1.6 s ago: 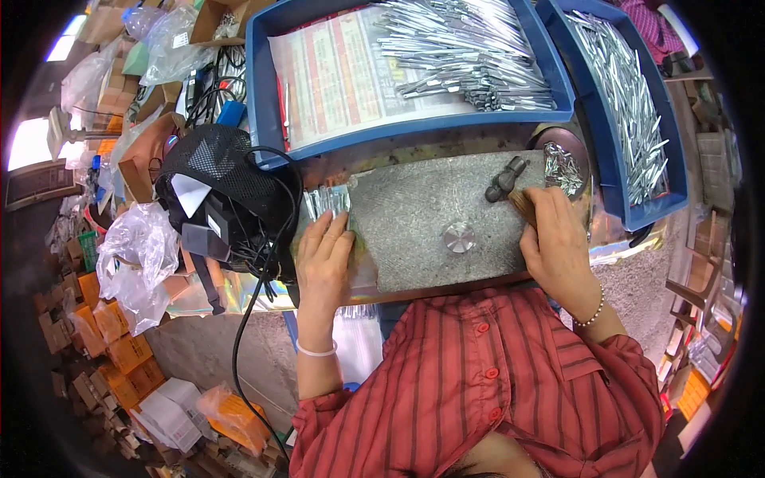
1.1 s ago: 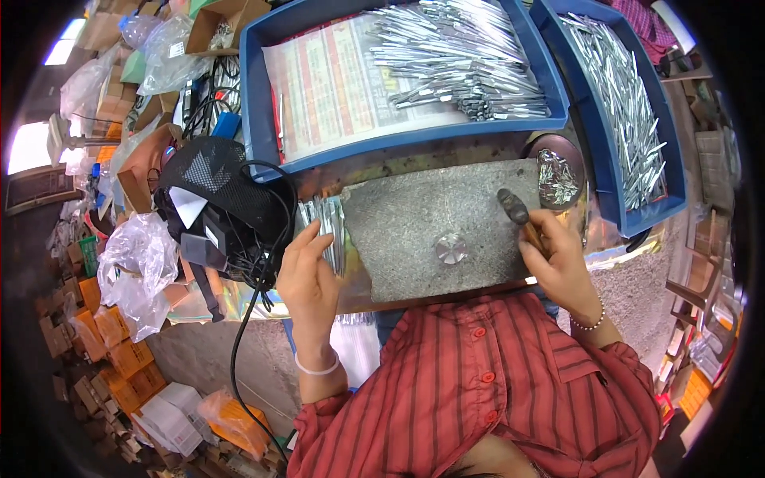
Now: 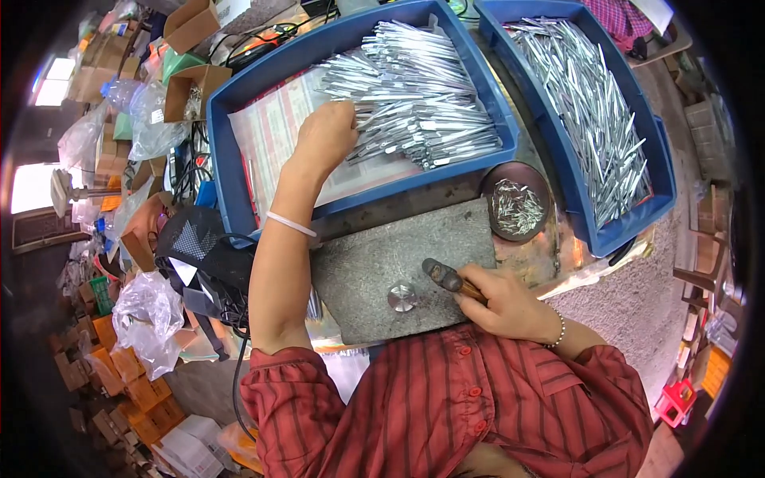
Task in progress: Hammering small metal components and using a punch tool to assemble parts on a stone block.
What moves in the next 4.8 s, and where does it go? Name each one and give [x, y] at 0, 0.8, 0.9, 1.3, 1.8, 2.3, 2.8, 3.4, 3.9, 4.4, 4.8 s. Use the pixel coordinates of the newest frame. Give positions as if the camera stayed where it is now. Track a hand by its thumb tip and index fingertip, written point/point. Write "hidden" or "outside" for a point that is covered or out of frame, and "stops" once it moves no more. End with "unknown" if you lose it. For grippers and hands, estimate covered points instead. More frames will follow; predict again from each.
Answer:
ball-peen hammer with wooden handle: [459, 283] [527, 190] [524, 188] [536, 189] [524, 237] [454, 278] [551, 204] [536, 239] [456, 295] [432, 314] [461, 273]
slim silver metal handle: [360, 114] [354, 298] [357, 299] [353, 306] [341, 308] [367, 308] [341, 301] [364, 302] [377, 306] [375, 308] [334, 304]
left hand: [346, 127]/[344, 124] [341, 321]/[341, 316] [352, 321]/[352, 315] [365, 301]/[364, 291] [368, 313]/[374, 300] [385, 319]/[386, 305] [356, 309]/[357, 296] [381, 310]/[374, 297] [383, 315]/[394, 302] [389, 311]/[397, 304] [352, 308]/[354, 299]
right hand: [464, 301]/[461, 283] [528, 206]/[534, 189] [526, 205]/[533, 193] [536, 199]/[542, 197] [501, 259]/[500, 245] [439, 314]/[439, 300] [533, 220]/[535, 218] [506, 265]/[509, 263] [418, 323]/[419, 308] [419, 322]/[420, 303] [453, 299]/[446, 272]

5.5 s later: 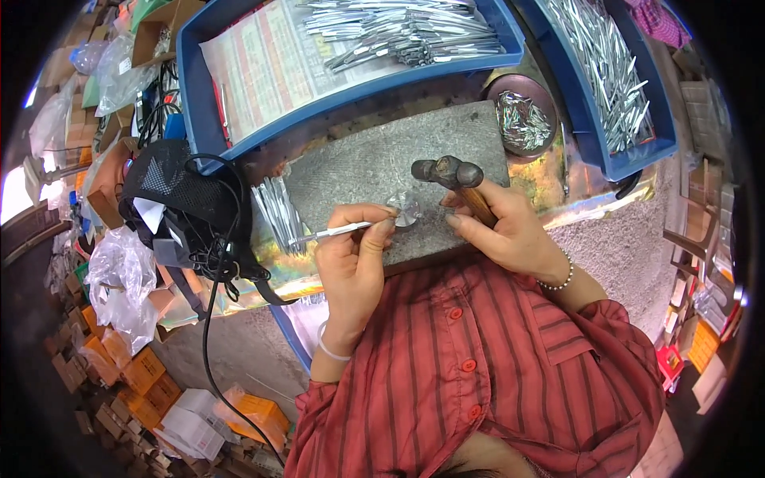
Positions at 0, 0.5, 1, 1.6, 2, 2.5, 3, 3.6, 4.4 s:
ball-peen hammer with wooden handle: [466, 191] [466, 194] [463, 198] [507, 239] [477, 275] [633, 455] [476, 274] [462, 181] [462, 181]
slim silver metal handle: [338, 231] [345, 231] [406, 245] [404, 211] [412, 216] [416, 219] [410, 220] [313, 229] [405, 229]
flat steel hand tool: [564, 167] [564, 167] [564, 167] [564, 167] [564, 167] [564, 167] [564, 167] [559, 134] [523, 243]
left hand: [387, 223]/[383, 217] [386, 224]/[383, 218] [395, 234]/[404, 217] [399, 228]/[406, 221] [403, 223]/[407, 217] [407, 224]/[409, 222] [399, 223]/[403, 216] [340, 239]/[345, 213] [422, 254]/[421, 211]
right hand: [458, 222]/[454, 199] [457, 224]/[451, 199] [452, 238]/[445, 198] [503, 291]/[502, 215] [506, 308]/[482, 257] [535, 324]/[514, 293] [518, 323]/[499, 274] [555, 168]/[558, 139] [537, 230]/[526, 221]

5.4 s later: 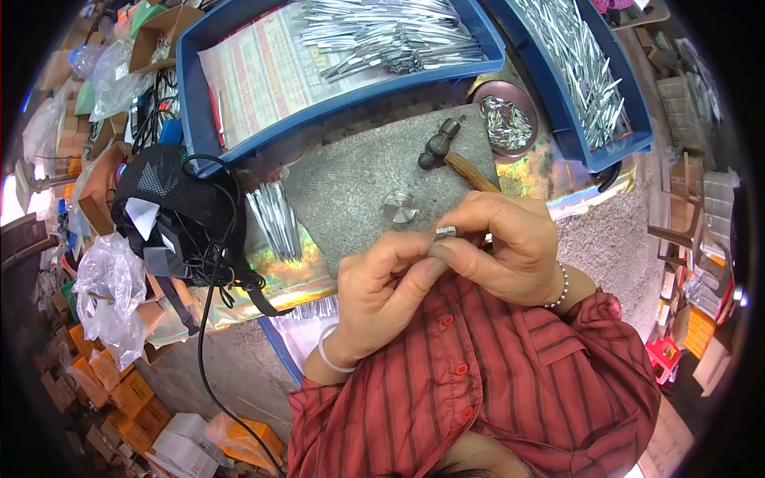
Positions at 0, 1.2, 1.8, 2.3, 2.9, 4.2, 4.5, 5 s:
slim silver metal handle: [440, 237] [441, 263] [453, 235] [480, 229] [416, 207] [410, 252] [417, 237] [440, 194]
flat steel hand tool: [448, 232] [449, 258] [462, 236] [486, 229] [544, 135] hidden [551, 153] [551, 153]
left hand: [436, 264]/[436, 245] [441, 267]/[437, 261] [462, 218]/[458, 217] [499, 218]/[484, 214] [413, 206]/[403, 197] [414, 262]/[417, 249] [422, 253]/[424, 240] [444, 215]/[439, 205]
right hand: [442, 246]/[447, 228] [439, 242]/[450, 235] [452, 168]/[466, 185] [490, 162]/[491, 175] [551, 149]/[556, 132] [397, 226]/[405, 225] [404, 217]/[411, 214] [429, 164]/[431, 166]

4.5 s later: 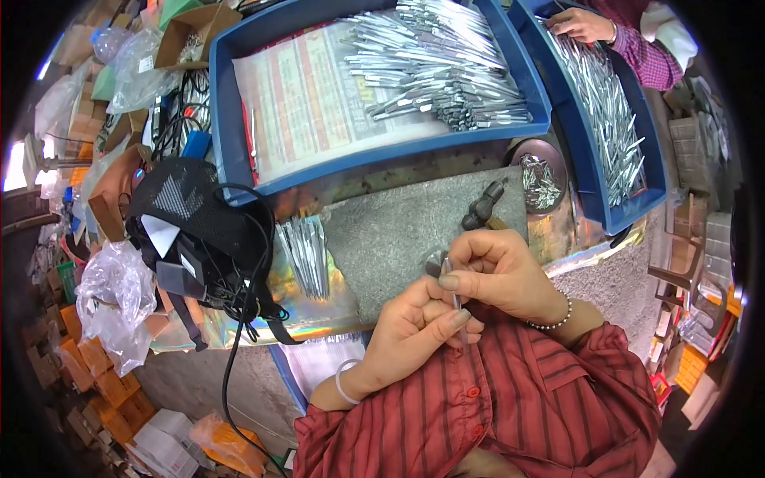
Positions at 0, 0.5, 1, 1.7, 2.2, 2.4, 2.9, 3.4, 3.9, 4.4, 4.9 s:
slim silver metal handle: [455, 299] [484, 264] [493, 265] [490, 280] [481, 290] [476, 294] [466, 301] [439, 290] [409, 303] [420, 322] [424, 323]
left hand: [458, 314]/[459, 299] [484, 283]/[479, 271] [494, 281]/[488, 269] [491, 313]/[474, 282] [482, 306]/[479, 292] [477, 309]/[479, 296] [470, 317]/[469, 302] [419, 312]/[426, 293] [375, 323]/[386, 306] [419, 338]/[420, 325] [427, 341]/[422, 329]
right hand: [449, 282]/[453, 277] [481, 238]/[480, 237] [490, 243]/[489, 239] [501, 252]/[484, 253] [482, 264]/[476, 259] [474, 271]/[472, 265] [460, 283]/[462, 276] [452, 275]/[456, 269] [425, 294]/[428, 287] [409, 298]/[425, 294] [412, 299]/[428, 297]

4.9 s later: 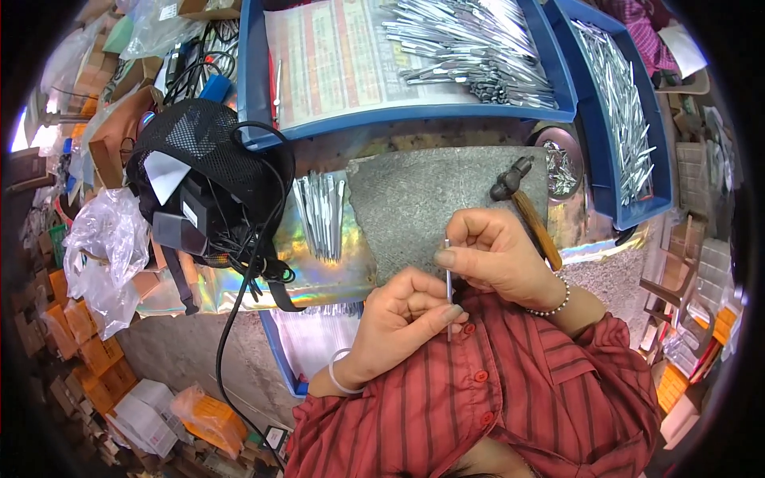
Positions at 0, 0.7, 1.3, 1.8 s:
slim silver metal handle: [449, 288] [442, 285] [317, 203] hidden
left hand: [448, 310]/[443, 296] [426, 299]/[421, 288] [331, 233]/[322, 211] [333, 201]/[316, 189]
right hand: [443, 259]/[458, 260] [452, 260]/[458, 254] outside/[477, 467] [591, 349]/[593, 349]

